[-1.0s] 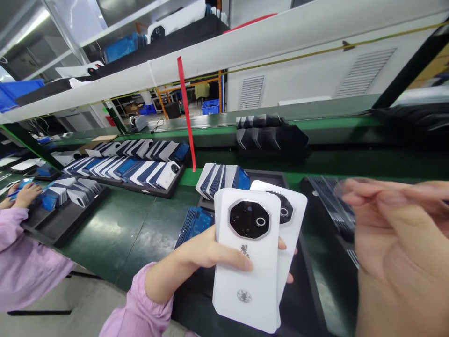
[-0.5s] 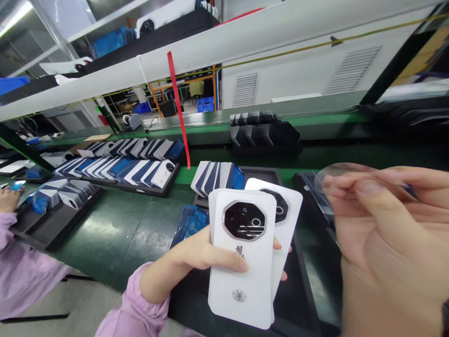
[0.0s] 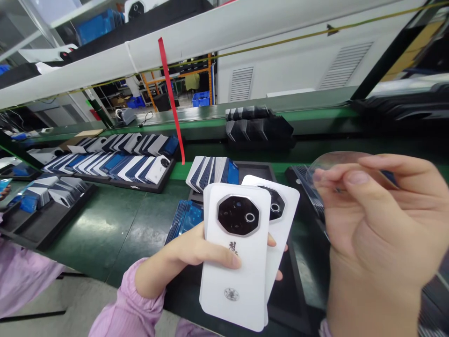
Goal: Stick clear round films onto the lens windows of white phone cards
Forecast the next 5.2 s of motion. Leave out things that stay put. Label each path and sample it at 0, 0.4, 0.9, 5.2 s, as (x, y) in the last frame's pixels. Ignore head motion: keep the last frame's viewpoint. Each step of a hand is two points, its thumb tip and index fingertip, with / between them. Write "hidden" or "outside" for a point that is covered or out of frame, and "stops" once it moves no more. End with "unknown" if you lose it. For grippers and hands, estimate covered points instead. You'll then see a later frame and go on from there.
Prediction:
stack of white phone cards: (240, 253) (240, 252) (237, 234) (238, 226)
clear round film: (337, 168) (313, 190) (243, 198) hidden
left hand: (244, 269)/(271, 242) (245, 266)/(270, 239) (246, 244)/(262, 219) (247, 251)/(245, 233)
right hand: (333, 173)/(364, 165) (320, 176)/(335, 173) (259, 189)/(259, 191) unknown

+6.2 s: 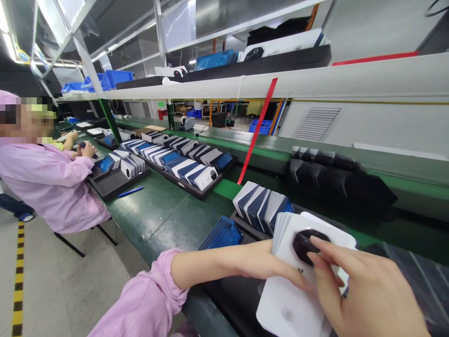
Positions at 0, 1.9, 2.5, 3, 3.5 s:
stack of white phone cards: (303, 279) (294, 265) (303, 263) (300, 268) (299, 269)
clear round film: (310, 246) hidden outside outside outside
left hand: (321, 299)/(312, 279) (309, 273)/(331, 263) (318, 283)/(341, 271) (309, 277)/(341, 271) (310, 274)/(339, 269)

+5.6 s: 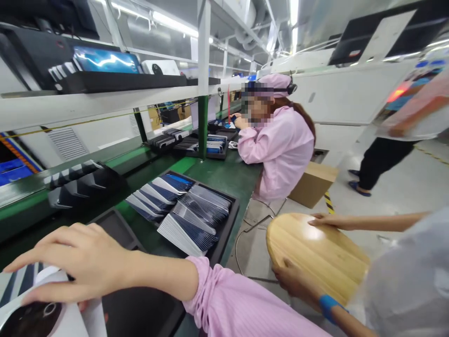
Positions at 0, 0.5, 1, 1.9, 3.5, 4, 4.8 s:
stack of white phone cards: hidden (34, 326) outside outside hidden hidden (118, 305)
black foam tray: (123, 286) (123, 286) (123, 286) (123, 286) (123, 286) (123, 286) outside

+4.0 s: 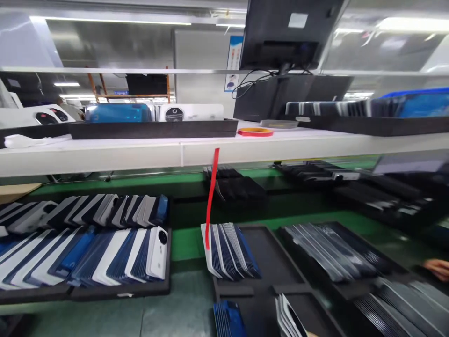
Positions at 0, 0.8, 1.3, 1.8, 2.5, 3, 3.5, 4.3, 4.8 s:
black foam tray: (263, 290) (266, 328) (259, 326) outside outside stops

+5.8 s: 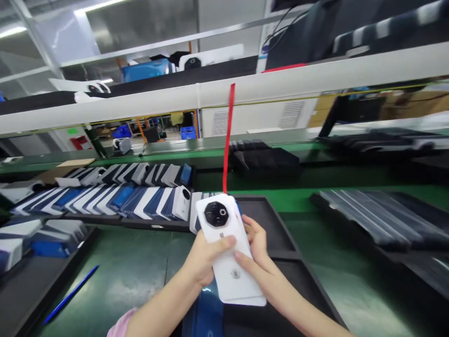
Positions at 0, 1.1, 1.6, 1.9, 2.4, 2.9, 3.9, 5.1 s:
stack of white phone cards: (229, 251) hidden hidden hidden (245, 269) (264, 283) (253, 269) (255, 269)
clear round film: hidden (227, 242) (221, 267) (218, 256) (274, 287) (313, 253) (314, 199) (299, 216)
right hand: (236, 244)/(241, 220) (226, 222)/(228, 227) (220, 241)/(228, 250) (215, 235)/(222, 234) (284, 278)/(282, 278) (337, 258)/(340, 271) (314, 200)/(318, 202) (303, 205)/(307, 201)

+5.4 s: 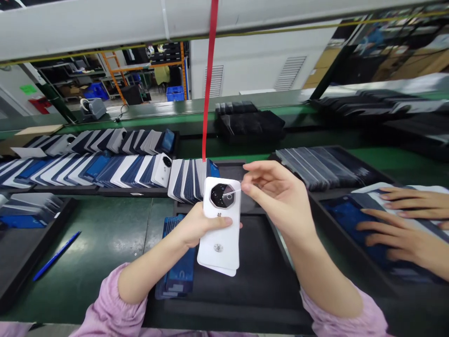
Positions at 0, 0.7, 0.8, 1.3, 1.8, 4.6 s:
stack of white phone cards: (220, 226) (220, 227) (220, 227) (219, 226) (218, 219) (214, 192)
clear round film: (231, 191) (224, 196) (223, 197) (223, 198) (230, 184) hidden
left hand: (239, 222)/(234, 211) (241, 225)/(238, 210) (242, 226)/(237, 212) (241, 228)/(236, 216) (225, 217)/(227, 204) unknown
right hand: (240, 183)/(245, 170) (228, 189)/(232, 174) (227, 190)/(230, 175) (243, 180)/(260, 158) (220, 199)/(240, 169) (204, 211)/(206, 206)

